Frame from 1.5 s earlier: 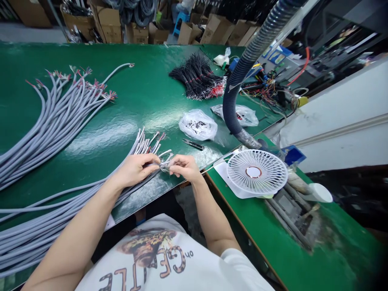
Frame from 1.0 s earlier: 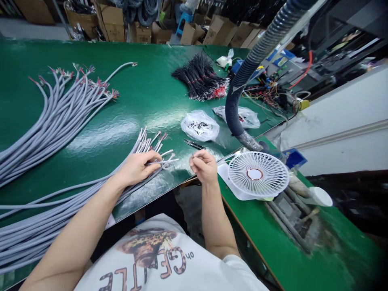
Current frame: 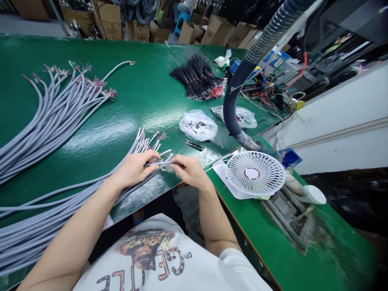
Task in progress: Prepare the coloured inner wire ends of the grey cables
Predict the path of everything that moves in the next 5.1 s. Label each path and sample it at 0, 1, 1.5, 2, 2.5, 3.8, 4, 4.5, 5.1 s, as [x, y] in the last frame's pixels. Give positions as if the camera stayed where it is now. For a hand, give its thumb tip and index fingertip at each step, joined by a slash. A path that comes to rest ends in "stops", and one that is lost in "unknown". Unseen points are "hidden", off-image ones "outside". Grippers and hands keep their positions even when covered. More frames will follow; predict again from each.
grey multi-core cable: [82, 184] [81, 184] [80, 185] [80, 184] [80, 186] [71, 191] [66, 202] [60, 200] [66, 197]
thin black pick tool: hidden hidden hidden hidden hidden [187, 167] [186, 156] [158, 142] hidden
left hand: [159, 166]/[158, 160] [158, 166]/[156, 161] [158, 166]/[156, 164] [158, 166]/[166, 162] [157, 160]/[163, 151] [158, 158]/[162, 156] [144, 143]/[147, 140] [148, 149]/[151, 145] [149, 151]/[151, 147]
right hand: [171, 165]/[170, 169] [172, 165]/[171, 167] [169, 165]/[169, 167] [171, 164]/[172, 166] [165, 180]/[164, 170] [174, 165]/[171, 170] [172, 155]/[167, 156] [148, 147]/[150, 143] [183, 148]/[173, 145]

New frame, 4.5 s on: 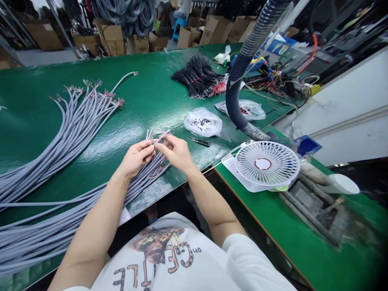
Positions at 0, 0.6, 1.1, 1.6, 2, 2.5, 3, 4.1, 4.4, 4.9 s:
left hand: [157, 147]/[159, 143] [158, 148]/[159, 145] [165, 155]/[165, 155] [164, 156]/[167, 157] [164, 156]/[166, 156] [164, 155]/[166, 158] [164, 155]/[165, 157] stops
right hand: [157, 145]/[158, 142] [188, 143]/[179, 141] [176, 152]/[167, 153] [174, 153]/[164, 153] [172, 153]/[165, 154] [170, 154]/[165, 155] [172, 153]/[166, 153] [170, 155]/[165, 154] [171, 159]/[165, 159] [171, 160]/[166, 160]

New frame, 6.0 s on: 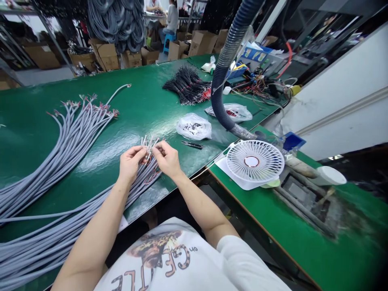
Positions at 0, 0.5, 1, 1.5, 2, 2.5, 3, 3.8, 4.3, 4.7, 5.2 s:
grey multi-core cable: [82, 205] [83, 205] [79, 208] [79, 222] [80, 229] [82, 220] [85, 216] [99, 188] [99, 186] stops
black thread snips: [193, 145] [193, 145] [193, 145] [193, 145] [193, 145] [193, 145] [192, 142] [176, 162] [177, 158] [180, 164] [179, 167]
thin black pick tool: hidden hidden hidden hidden [166, 151] [177, 145] stops
left hand: [148, 150]/[147, 150] [140, 146]/[137, 148] [142, 148]/[140, 150] [140, 152]/[137, 158] [137, 154]/[134, 159] [144, 143]/[140, 147] [160, 150]/[156, 145] [163, 156]/[163, 164] [166, 158]/[165, 166] [166, 159]/[165, 168] [168, 164]/[165, 172]
right hand: [152, 149]/[153, 154] [166, 141]/[163, 143] [147, 154]/[152, 162] [158, 159]/[156, 164] [174, 147]/[171, 149] [184, 143]/[180, 141] [195, 144]/[191, 142] [173, 163]/[169, 164] [177, 157]/[174, 158] [177, 163]/[171, 160] [180, 165]/[174, 166]

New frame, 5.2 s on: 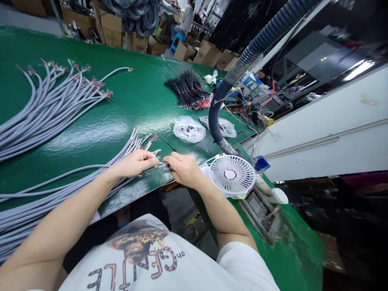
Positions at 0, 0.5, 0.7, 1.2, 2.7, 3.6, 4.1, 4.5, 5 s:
grey multi-core cable: [79, 169] [82, 171] [82, 169] [78, 173] [73, 170] [66, 191] [69, 182] [64, 178] [69, 177]
black thread snips: [169, 166] [176, 159] [183, 164] [173, 150] [178, 138] [187, 172] [177, 174] [164, 184] [151, 206]
left hand: [160, 162]/[154, 169] [159, 155]/[156, 160] [158, 153]/[153, 161] [159, 165]/[152, 171] [149, 154]/[149, 146] [141, 187]/[145, 186] [144, 199]/[146, 198] [138, 202]/[137, 205] [138, 201]/[133, 204]
right hand: [172, 164]/[165, 165] [163, 164]/[161, 167] [170, 161]/[166, 154] [158, 156]/[162, 157] [165, 138]/[165, 143] [161, 168]/[160, 172] [158, 169]/[156, 175] [157, 186]/[150, 182] [145, 209]/[139, 205]

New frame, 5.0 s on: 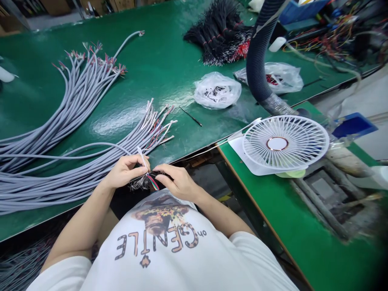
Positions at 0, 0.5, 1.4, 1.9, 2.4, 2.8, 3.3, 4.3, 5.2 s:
grey multi-core cable: [85, 146] [84, 146] [86, 146] [95, 147] [87, 154] [73, 159] [72, 160] [66, 159] [63, 159]
black thread snips: [158, 173] [156, 173] [168, 164] [216, 83] [229, 92] [162, 115] [160, 119] [163, 111] [161, 110]
left hand: [148, 169]/[146, 172] [149, 169]/[146, 172] [152, 163]/[149, 167] [155, 161]/[160, 160] [158, 123]/[156, 120] [146, 122]/[145, 117] [148, 126]/[145, 118] [142, 120]/[137, 122] [140, 117]/[134, 125]
right hand: [157, 177]/[151, 173] [154, 177]/[149, 176] [156, 168]/[157, 160] [209, 88]/[207, 92] [212, 92]/[207, 92] [145, 117]/[151, 120] [147, 121]/[147, 125] [143, 112]/[153, 120] [143, 107]/[149, 115]

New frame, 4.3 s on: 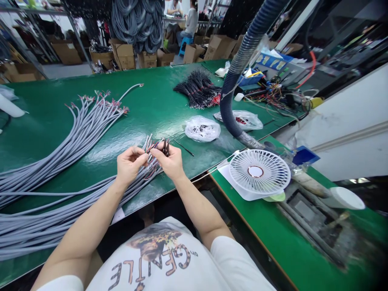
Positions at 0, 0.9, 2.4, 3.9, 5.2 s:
grey multi-core cable: [79, 192] [76, 193] [76, 191] [88, 187] [97, 182]
black thread snips: [166, 149] [163, 147] [154, 157] [153, 167] [188, 132]
left hand: [148, 155]/[143, 156] [146, 153]/[140, 158] [143, 157]/[148, 153] [147, 162]/[147, 164] [151, 171]/[154, 152]
right hand: [151, 149]/[157, 155] [150, 145]/[153, 151] [151, 160]/[149, 157] [149, 169]/[148, 167] [175, 129]/[174, 135]

